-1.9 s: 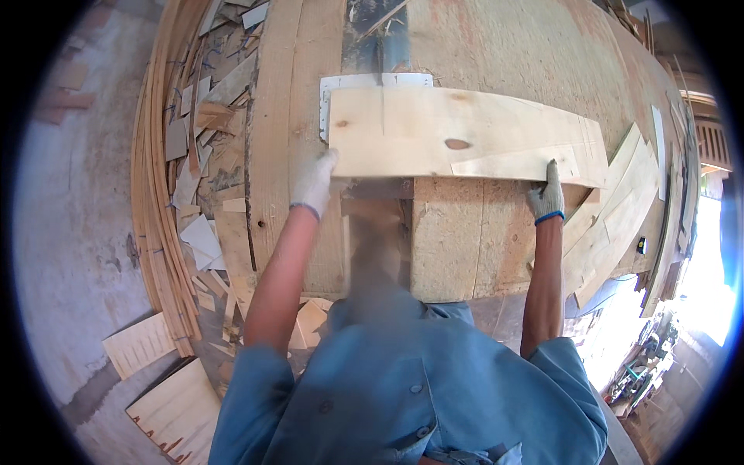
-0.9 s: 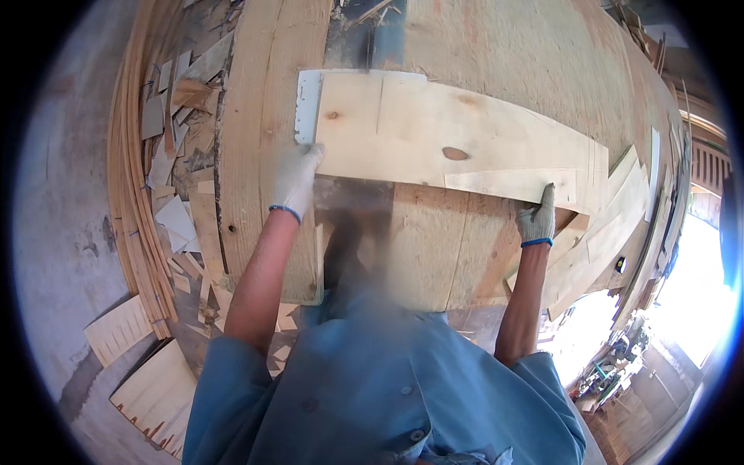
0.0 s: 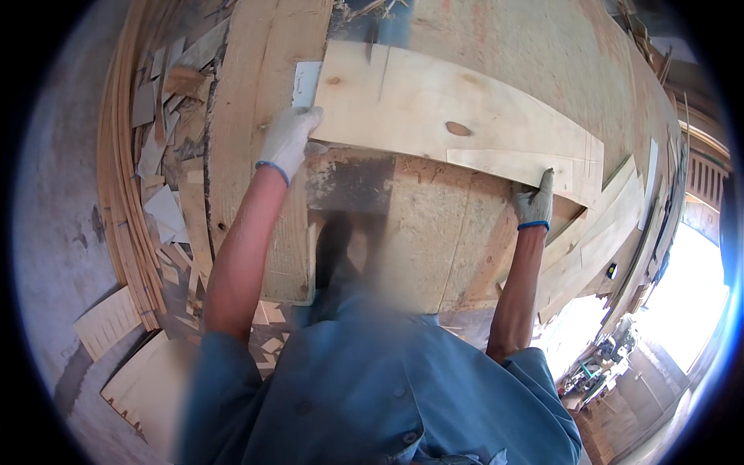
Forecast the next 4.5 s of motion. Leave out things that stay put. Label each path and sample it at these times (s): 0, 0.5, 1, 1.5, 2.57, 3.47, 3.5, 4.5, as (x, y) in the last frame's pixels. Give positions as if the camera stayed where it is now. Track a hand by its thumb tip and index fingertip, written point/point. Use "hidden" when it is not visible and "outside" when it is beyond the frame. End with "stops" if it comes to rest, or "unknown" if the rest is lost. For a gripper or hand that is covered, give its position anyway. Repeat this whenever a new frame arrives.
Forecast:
plywood panel with dark oval knot: (465, 114) (466, 99) (468, 79) (470, 88) (493, 247) (637, 272) stops
left hand: (319, 108)/(326, 114) (323, 92)/(328, 101) (327, 69)/(331, 74) (323, 85)/(327, 88) (349, 222)/(359, 224) (474, 245)/(468, 248) (477, 245)/(470, 248) (498, 267)/(488, 259)
right hand: (550, 172)/(541, 163) (552, 153)/(543, 146) (553, 134)/(545, 128) (551, 144)/(545, 136) (523, 314)/(525, 307) (613, 297)/(612, 297) (603, 296)/(602, 297) (513, 309)/(506, 306)

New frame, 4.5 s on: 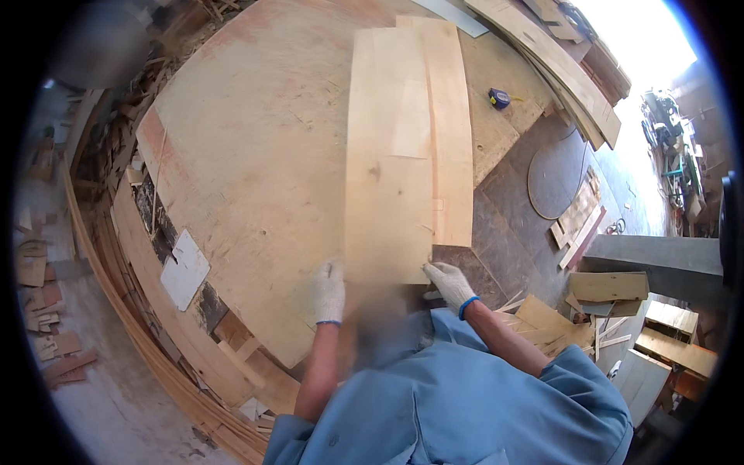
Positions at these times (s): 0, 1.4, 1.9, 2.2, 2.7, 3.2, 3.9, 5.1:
plywood panel with small knot and veneer patch: (389, 157) (261, 257) (221, 278) (224, 293) (249, 333) (220, 325) (187, 328) (178, 305)
left hand: (338, 263)/(338, 262) (277, 306)/(270, 290) (216, 322)/(218, 313) (217, 340)/(217, 333) (198, 333)/(196, 323) (230, 359)/(237, 347) (193, 358)/(192, 351) (183, 337)/(185, 334)
right hand: (427, 266)/(428, 268) (450, 265)/(447, 262) (402, 243)/(395, 237) (292, 151)/(286, 136) (301, 248)/(315, 253) (281, 269)/(288, 265) (230, 281)/(232, 259) (210, 262)/(211, 244)

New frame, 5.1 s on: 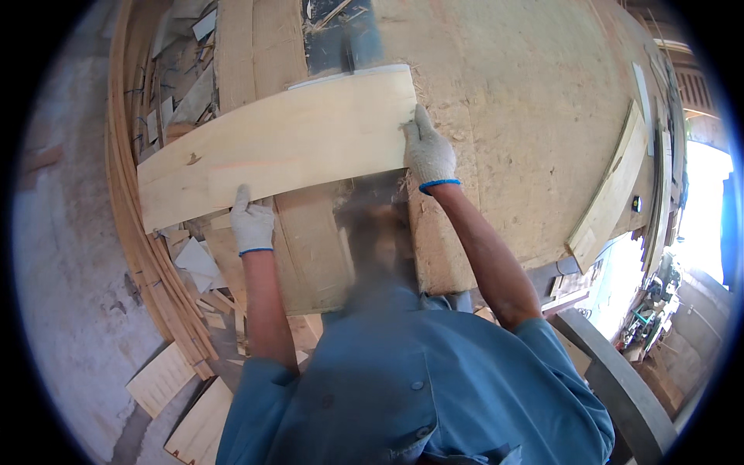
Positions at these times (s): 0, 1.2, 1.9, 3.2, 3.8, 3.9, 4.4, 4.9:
plywood panel with small knot and veneer patch: (279, 142) (284, 137) (277, 123) (272, 110) (271, 93) (270, 91) (277, 143) (278, 151)
left hand: (243, 188)/(241, 182) (248, 191)/(245, 183) (242, 171)/(240, 163) (242, 152)/(237, 147) (238, 131)/(235, 125) (238, 129)/(234, 123) (244, 183)/(243, 176) (243, 198)/(242, 193)
right hand: (409, 129)/(418, 109) (412, 121)/(421, 102) (407, 101)/(414, 89) (404, 83)/(407, 76) (400, 62)/(403, 62) (399, 60)/(402, 60) (407, 122)/(413, 110) (404, 131)/(414, 115)

